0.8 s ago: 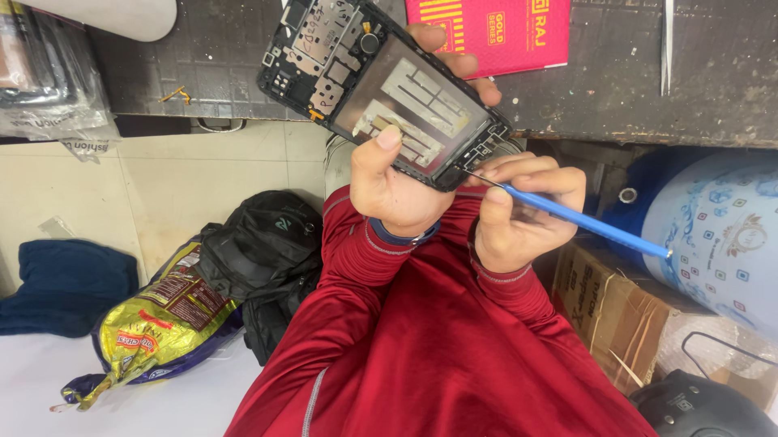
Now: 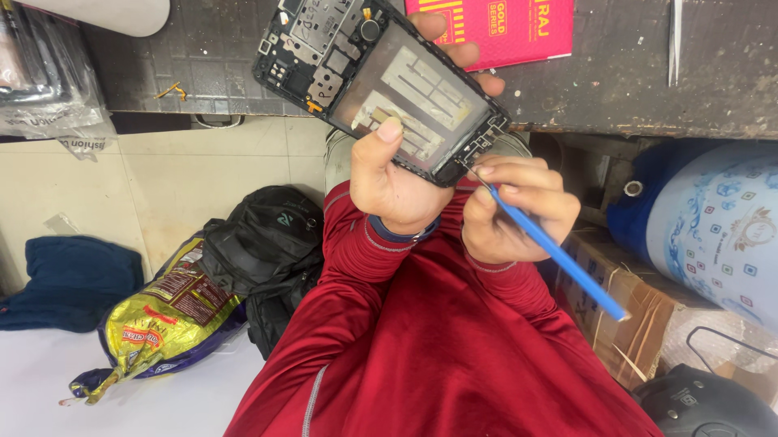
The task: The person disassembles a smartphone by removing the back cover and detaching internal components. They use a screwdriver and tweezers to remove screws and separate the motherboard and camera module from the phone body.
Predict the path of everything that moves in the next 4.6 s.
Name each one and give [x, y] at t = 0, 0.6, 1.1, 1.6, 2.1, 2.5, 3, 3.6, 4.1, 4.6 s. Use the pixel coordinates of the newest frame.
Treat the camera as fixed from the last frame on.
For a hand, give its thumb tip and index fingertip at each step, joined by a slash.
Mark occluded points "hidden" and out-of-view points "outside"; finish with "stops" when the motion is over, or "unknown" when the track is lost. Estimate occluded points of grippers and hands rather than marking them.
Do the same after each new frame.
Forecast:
opened black smartphone chassis: [383, 80] [386, 79] [384, 71] [390, 74] [387, 77] [384, 76] [382, 86] [391, 86] [434, 72] [434, 75]
blue utility knife: [550, 246] [558, 238] [558, 221] [586, 155] [571, 142] [566, 136] [565, 189] [580, 211] [589, 217] [582, 211]
left hand: [388, 127]/[411, 34] [389, 127]/[410, 28] [392, 118]/[420, 29] [397, 122]/[429, 33] [397, 128]/[434, 41] [395, 128]/[429, 43] [397, 145]/[426, 70] [394, 138]/[411, 45] [418, 98]/[470, 39] [423, 99]/[476, 44]
right hand: [473, 191]/[516, 190] [475, 184]/[516, 182] [471, 165]/[510, 162] [490, 148]/[512, 146] [491, 147]/[512, 144] [490, 142]/[508, 144] [488, 178]/[519, 176] [501, 185]/[537, 180] [484, 194]/[516, 192] [469, 189]/[501, 195]

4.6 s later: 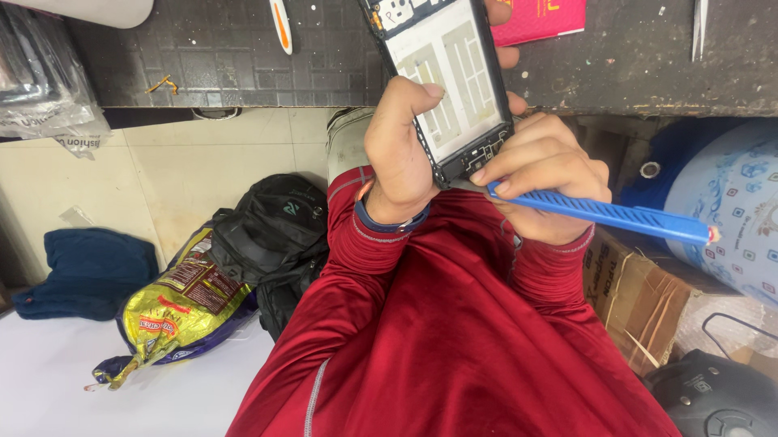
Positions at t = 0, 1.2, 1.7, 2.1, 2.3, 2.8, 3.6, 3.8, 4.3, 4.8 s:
opened black smartphone chassis: [434, 58] [447, 55] [415, 48] [413, 41] [420, 30] [436, 27] [478, 22] [468, 27] [449, 34] [427, 54]
blue utility knife: [590, 211] [574, 226] [651, 101] [708, 58] [739, 34] outside stops
silver metal tweezers: [701, 11] [701, 11] [701, 11] [701, 11] [701, 11] outside [702, 264] [678, 271] [654, 267] [647, 270]
left hand: [423, 85]/[479, 23] [425, 76]/[491, 36] [407, 80]/[461, 25] [406, 76]/[458, 16] [416, 65]/outside [416, 47]/outside [374, 26]/outside [369, 40]/outside [360, 72]/outside [351, 114]/outside
right hand: [474, 179]/[506, 185] [468, 170]/[488, 183] [580, 125]/[627, 78] outside/[777, 2] [690, 28]/outside [698, 32]/outside [614, 225]/[667, 209] [599, 233]/[655, 215] [595, 231]/[645, 216] [604, 235]/[650, 226]

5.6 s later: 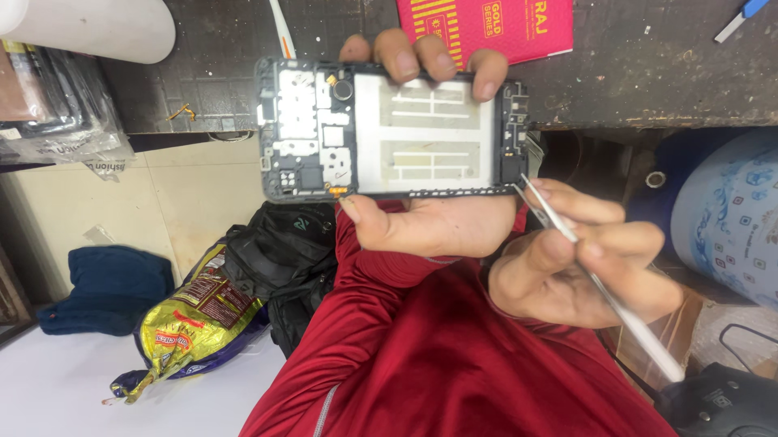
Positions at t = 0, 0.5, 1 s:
opened black smartphone chassis: [391, 132] [376, 160] [374, 182]
silver metal tweezers: [596, 277] [547, 282] [601, 297]
left hand: [347, 212]/[377, 80] [328, 231]/[346, 107] [338, 263]/[340, 131]
right hand: [570, 237]/[609, 243] [527, 256]/[561, 264] [551, 240]/[619, 245]

